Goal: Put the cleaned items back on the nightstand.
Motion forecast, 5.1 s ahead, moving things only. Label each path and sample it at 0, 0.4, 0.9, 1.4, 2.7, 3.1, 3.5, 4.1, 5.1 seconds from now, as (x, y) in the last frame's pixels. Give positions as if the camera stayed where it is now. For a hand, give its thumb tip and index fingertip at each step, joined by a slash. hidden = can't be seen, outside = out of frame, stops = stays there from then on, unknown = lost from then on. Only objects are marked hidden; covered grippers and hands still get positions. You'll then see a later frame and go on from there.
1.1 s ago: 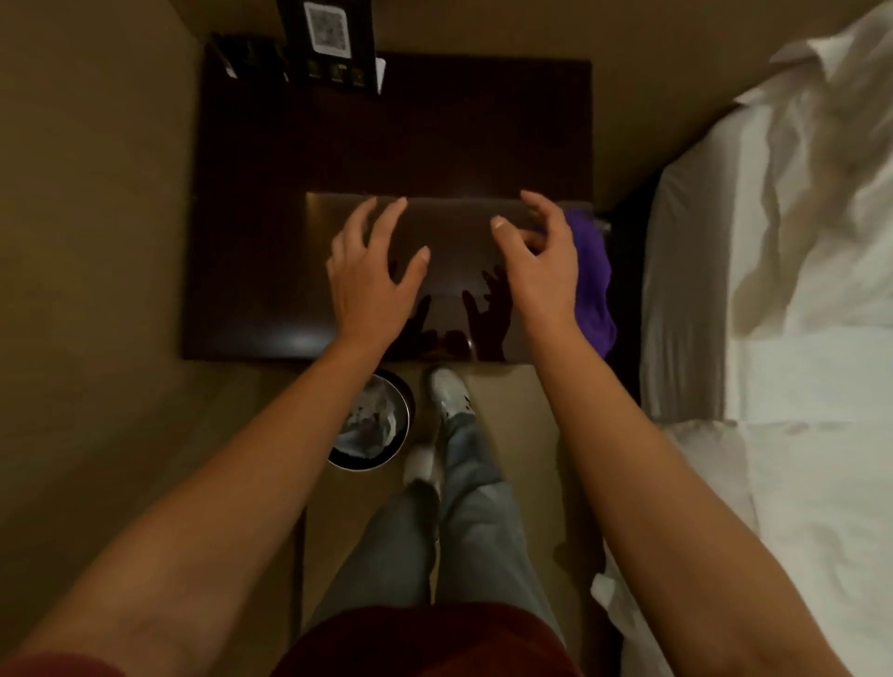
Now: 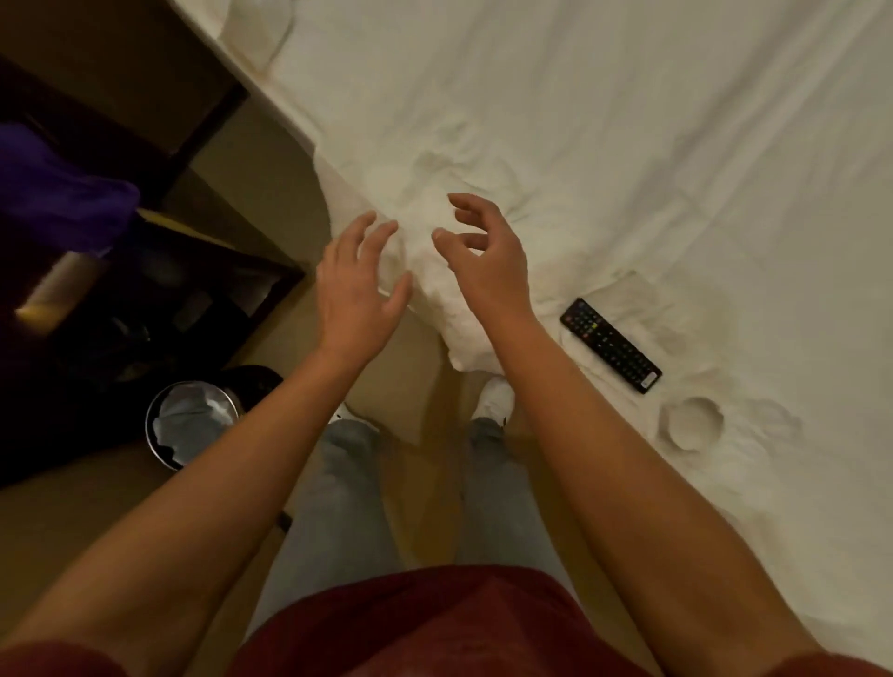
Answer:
black remote control: (611, 345) (611, 345) (611, 345) (611, 345) (572, 294) (448, 254) (281, 233) outside outside
small round white ashtray: (692, 423) (692, 423) (692, 423) (690, 418) (673, 350) (565, 301) (403, 275) (120, 196) outside
left hand: (409, 273)/(391, 227) (592, 333)/(599, 291) (619, 389)/(645, 358) (610, 366)/(638, 344) (576, 311)/(600, 279) (456, 273)/(478, 237) (291, 253)/(312, 216) outside outside
right hand: (438, 232)/(451, 199) (658, 290)/(675, 268) (716, 423)/(744, 403) (666, 425)/(706, 395) (639, 363)/(687, 317) (528, 325)/(568, 265) (361, 299)/(398, 236) (94, 234)/(99, 151) outside

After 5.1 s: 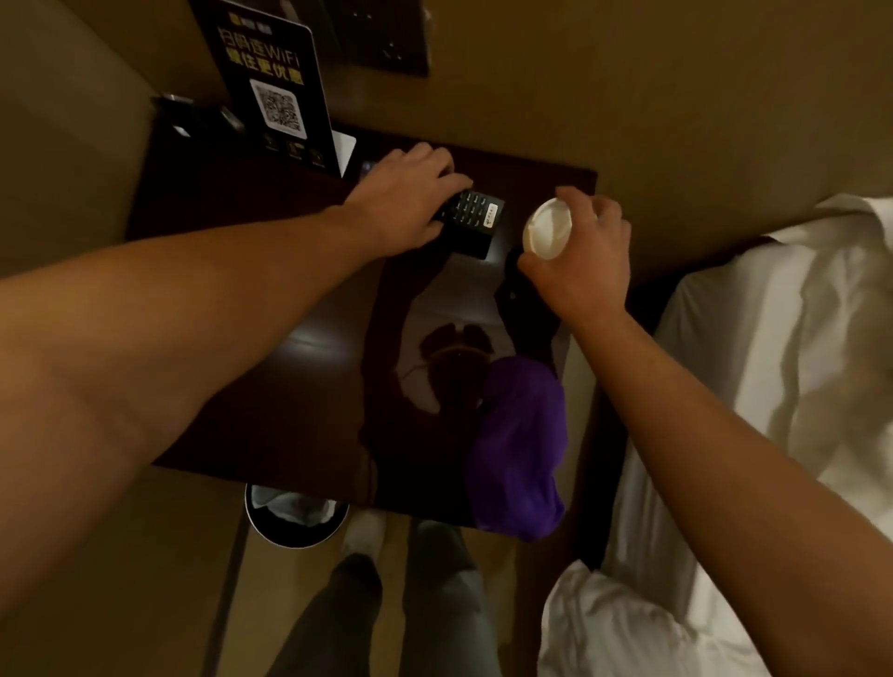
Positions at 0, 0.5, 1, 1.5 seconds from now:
small round white ashtray: (557, 230) (532, 198) (526, 192) (527, 192)
left hand: (438, 224)/(464, 173) (434, 200)/(459, 155) (436, 202)/(460, 157) (443, 207)/(468, 151)
right hand: (526, 257)/(563, 191) (505, 226)/(535, 162) (502, 222)/(530, 154) (499, 225)/(536, 159)

